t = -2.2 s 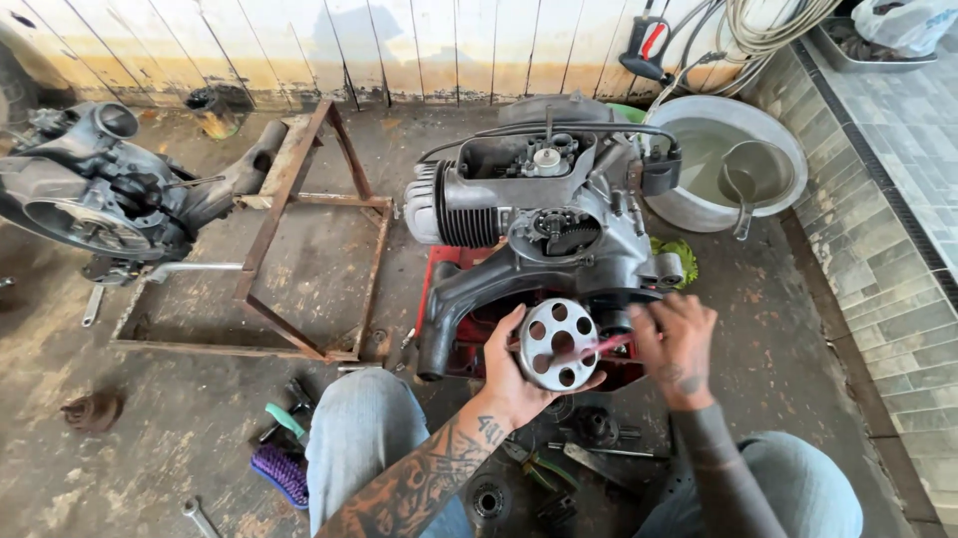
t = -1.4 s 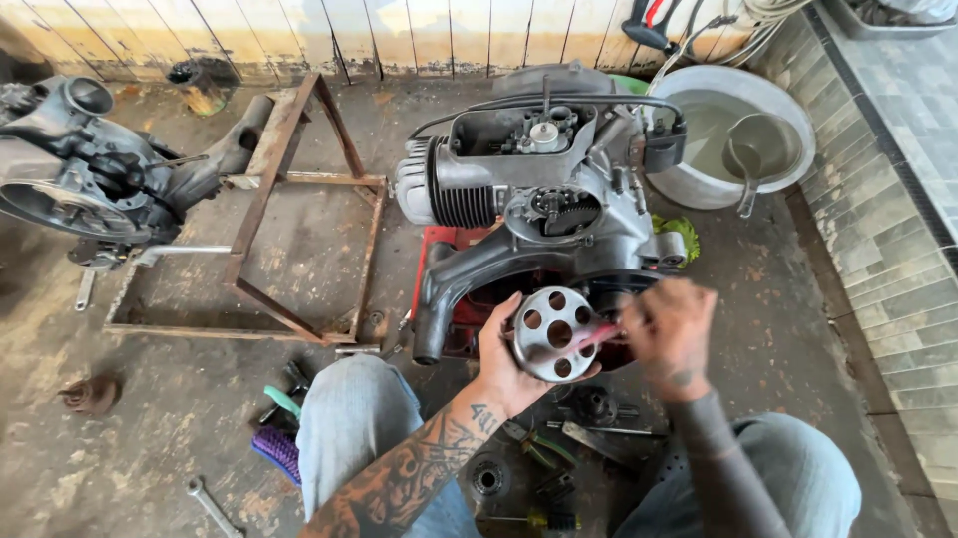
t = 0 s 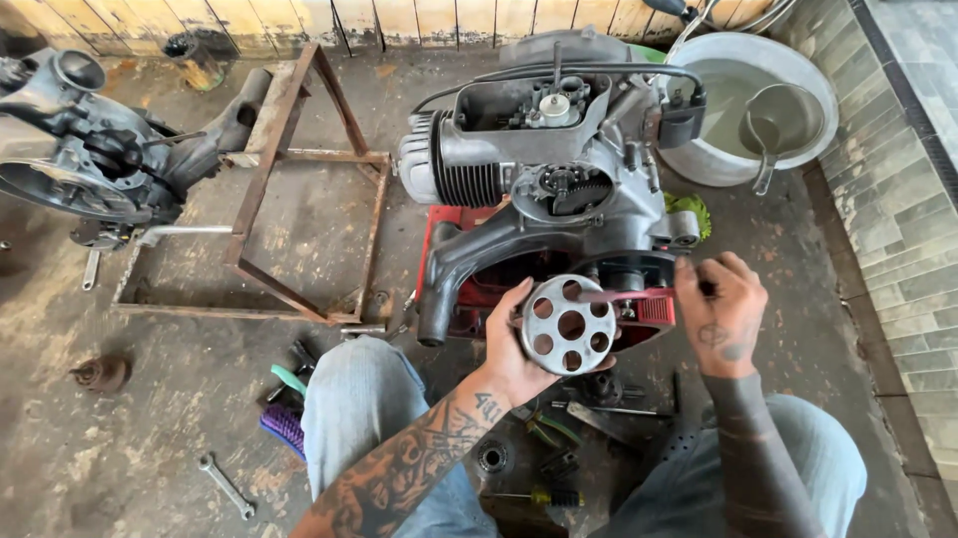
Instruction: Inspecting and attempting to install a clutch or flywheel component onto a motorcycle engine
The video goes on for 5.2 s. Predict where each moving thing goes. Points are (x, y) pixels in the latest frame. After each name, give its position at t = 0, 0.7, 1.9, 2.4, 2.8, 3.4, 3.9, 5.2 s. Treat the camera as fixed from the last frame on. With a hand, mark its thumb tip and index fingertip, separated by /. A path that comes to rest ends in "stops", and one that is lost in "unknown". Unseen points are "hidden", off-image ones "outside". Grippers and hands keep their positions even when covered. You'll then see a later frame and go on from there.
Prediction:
silver perforated clutch drum: (569, 324) (563, 319) (560, 318) (553, 314) (563, 325) stops
red-handled small brush: (629, 294) (617, 301) (613, 299) (573, 346) (610, 319) (599, 328) (588, 335) (576, 347)
left hand: (534, 267)/(574, 287) (522, 272)/(572, 279) (521, 269)/(572, 277) (514, 261)/(559, 272) (525, 273)/(570, 283) stops
right hand: (672, 272)/(688, 305) (666, 273)/(684, 304) (659, 267)/(675, 303) (632, 289)/(650, 320) (658, 277)/(672, 310) (646, 282)/(661, 314) (630, 290)/(645, 323) (630, 296)/(643, 330)

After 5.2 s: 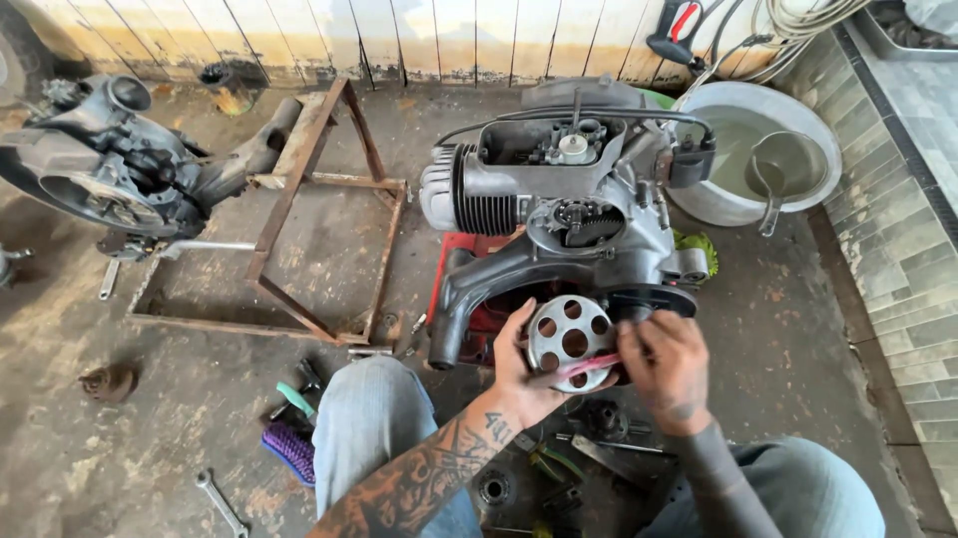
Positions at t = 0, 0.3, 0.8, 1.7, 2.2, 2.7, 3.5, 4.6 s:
silver perforated clutch drum: (572, 342) (573, 341) (569, 340) (568, 339) (550, 329) (560, 328) (579, 347) (590, 354)
red-handled small brush: (581, 366) (583, 362) (629, 320) (606, 340) (579, 374) (640, 320) (585, 373) (641, 328)
left hand: (536, 295)/(576, 308) (536, 297)/(576, 306) (533, 287)/(575, 300) (528, 295)/(575, 299) (511, 273)/(554, 283) (520, 281)/(573, 282) (544, 293)/(576, 312) (574, 295)/(597, 317)
right hand: (634, 317)/(647, 351) (634, 314)/(646, 348) (670, 298)/(680, 330) (654, 303)/(667, 337) (646, 319)/(662, 355) (683, 300)/(695, 332) (642, 317)/(657, 351) (691, 305)/(700, 340)

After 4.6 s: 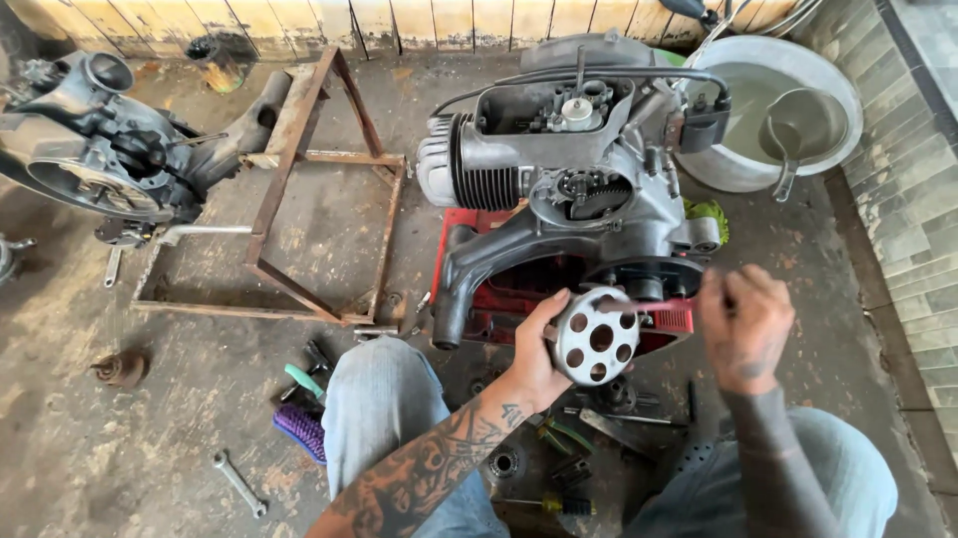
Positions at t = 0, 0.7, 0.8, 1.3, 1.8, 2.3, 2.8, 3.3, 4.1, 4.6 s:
silver perforated clutch drum: (596, 336) (594, 340) (595, 341) (588, 337) (592, 334) (580, 327) (575, 318) stops
red-handled small brush: (648, 306) (612, 351) (608, 355) (624, 332) (633, 329) (607, 353) (645, 299) (595, 352) (647, 303) (593, 363)
left hand: (579, 275)/(604, 297) (564, 270)/(596, 293) (559, 275)/(585, 309) (556, 271)/(582, 303) (551, 288)/(602, 295) (541, 268)/(576, 288) (531, 265)/(573, 282) (533, 282)/(590, 285) (535, 265)/(575, 282) (531, 269)/(569, 283)
right hand: (701, 282)/(710, 319) (661, 301)/(674, 337) (666, 299)/(679, 334) (670, 296)/(682, 334) (678, 292)/(689, 323) (660, 302)/(673, 340) (689, 281)/(698, 320) (659, 304)/(667, 329) (685, 281)/(693, 317) (654, 305)/(666, 335)

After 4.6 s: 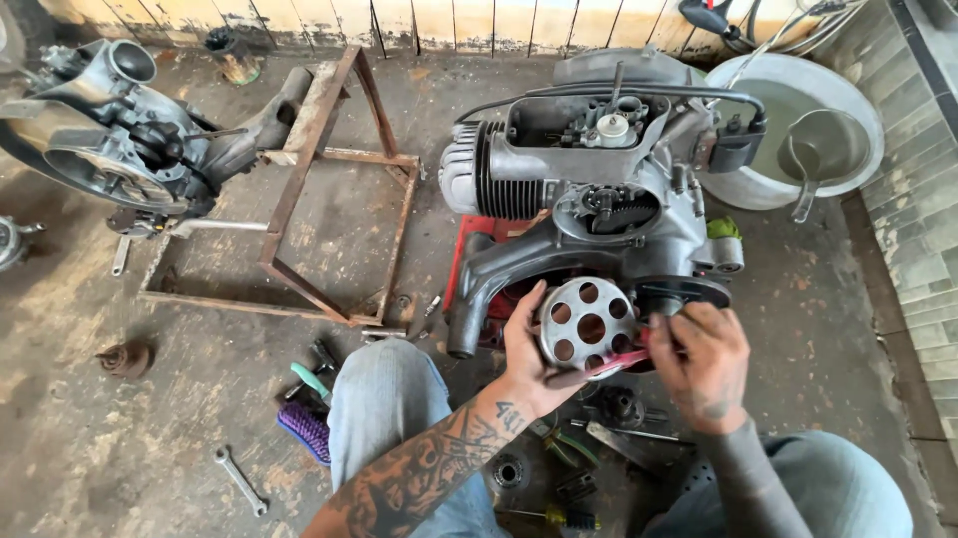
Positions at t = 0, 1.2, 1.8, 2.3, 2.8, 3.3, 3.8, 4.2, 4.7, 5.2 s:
silver perforated clutch drum: (587, 327) (593, 335) (600, 343) (606, 350) (604, 347) (613, 350) (614, 354) stops
red-handled small brush: (603, 369) (626, 372) (629, 354) (630, 345) (616, 358) (662, 323) (611, 359) (661, 317) (626, 357) (628, 355)
left hand: (544, 272)/(582, 288) (552, 276)/(598, 294) (568, 281)/(600, 305) (573, 277)/(604, 312) (571, 273)/(603, 311) (581, 283)/(618, 314) (591, 280)/(612, 323) (596, 284)/(618, 324) (594, 310)/(619, 324) (589, 285)/(621, 317)
right hand: (668, 312)/(679, 343) (683, 314)/(697, 351) (679, 306)/(694, 342) (688, 305)/(699, 340) (678, 307)/(690, 345) (707, 297)/(716, 334) (675, 307)/(687, 343) (715, 291)/(720, 331) (699, 301)/(705, 338) (686, 308)/(694, 344)

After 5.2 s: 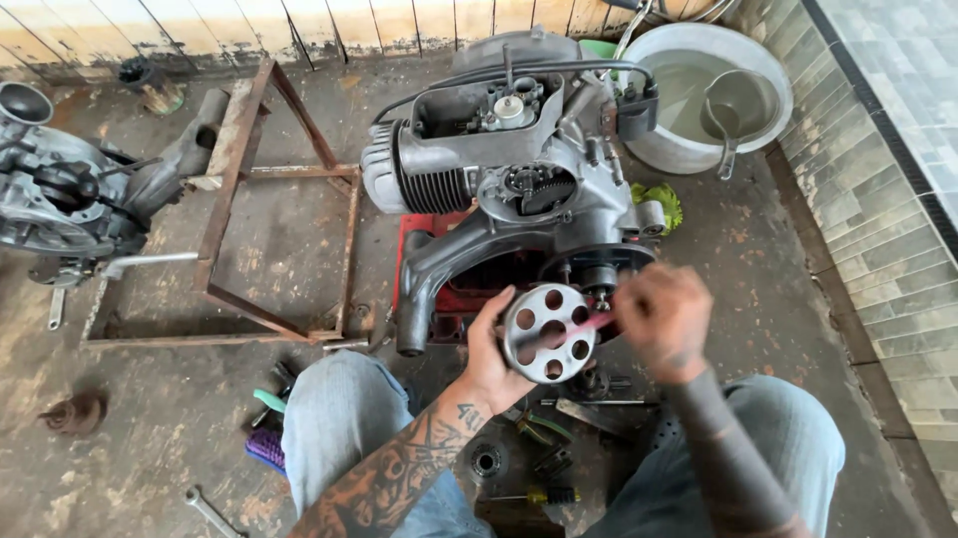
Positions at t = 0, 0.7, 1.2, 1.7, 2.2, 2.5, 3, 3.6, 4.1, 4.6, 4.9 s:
silver perforated clutch drum: (549, 333) (530, 309) (556, 327) (528, 303) (518, 291) (516, 307) (556, 321) (527, 304) (495, 291) (516, 288) (515, 287)
red-handled small brush: (576, 329) (559, 356) (616, 314) (588, 297) (570, 311) (592, 272) (623, 241) (596, 258) (554, 276) (566, 288) (561, 308)
left hand: (521, 264)/(555, 292) (490, 252)/(536, 262) (519, 272)/(549, 282) (517, 296)/(527, 245) (555, 337)/(532, 240) (553, 362)/(531, 264) (577, 356)/(588, 275) (491, 328)/(503, 245) (489, 294)/(484, 231) (529, 303)/(520, 244) (519, 294)/(521, 250)
right hand: (624, 276)/(636, 309) (615, 287)/(633, 318) (652, 259)/(672, 292) (637, 262)/(653, 299) (595, 315)/(606, 341) (626, 276)/(639, 313) (568, 307)/(594, 304) (581, 308)/(573, 312) (594, 314)/(585, 289) (603, 305)/(592, 289) (596, 310)/(588, 297)

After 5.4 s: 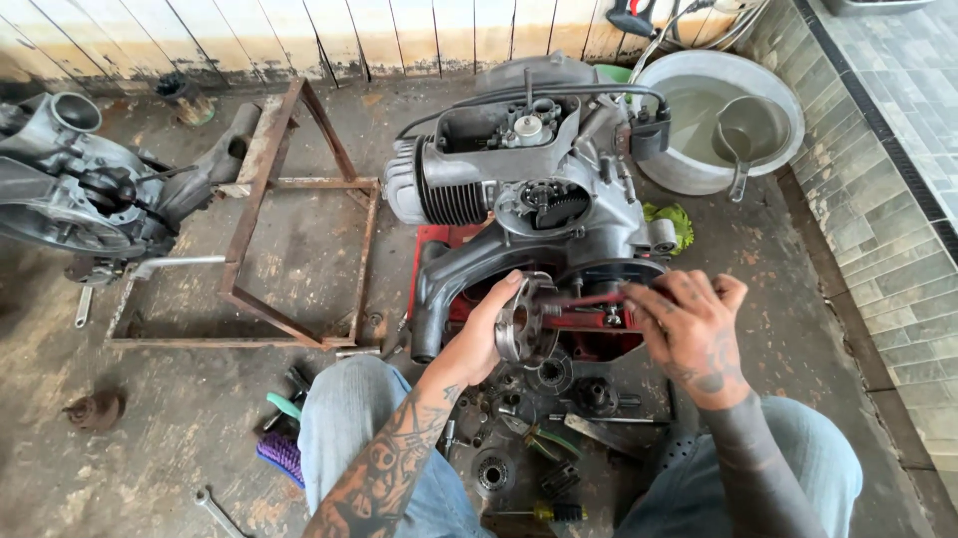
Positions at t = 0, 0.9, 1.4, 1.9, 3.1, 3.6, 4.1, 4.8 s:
silver perforated clutch drum: (527, 318) (530, 309) (520, 286) (507, 281) (499, 291) (496, 296) (518, 290) (530, 320)
red-handled small brush: (587, 300) (601, 279) (579, 283) (553, 302) (538, 344) (550, 326) (577, 305) (593, 291)
left hand: (521, 272)/(538, 272) (508, 264)/(543, 275) (498, 267)/(509, 227) (510, 294)/(508, 225) (490, 352)/(495, 237) (494, 358)/(489, 243) (507, 323)/(516, 240) (495, 277)/(536, 281)
right hand: (633, 305)/(627, 289) (648, 287)/(645, 278) (615, 300)/(617, 292) (598, 310)/(599, 296) (585, 347)/(577, 346) (594, 333)/(593, 321) (617, 312)/(616, 298) (643, 291)/(642, 282)

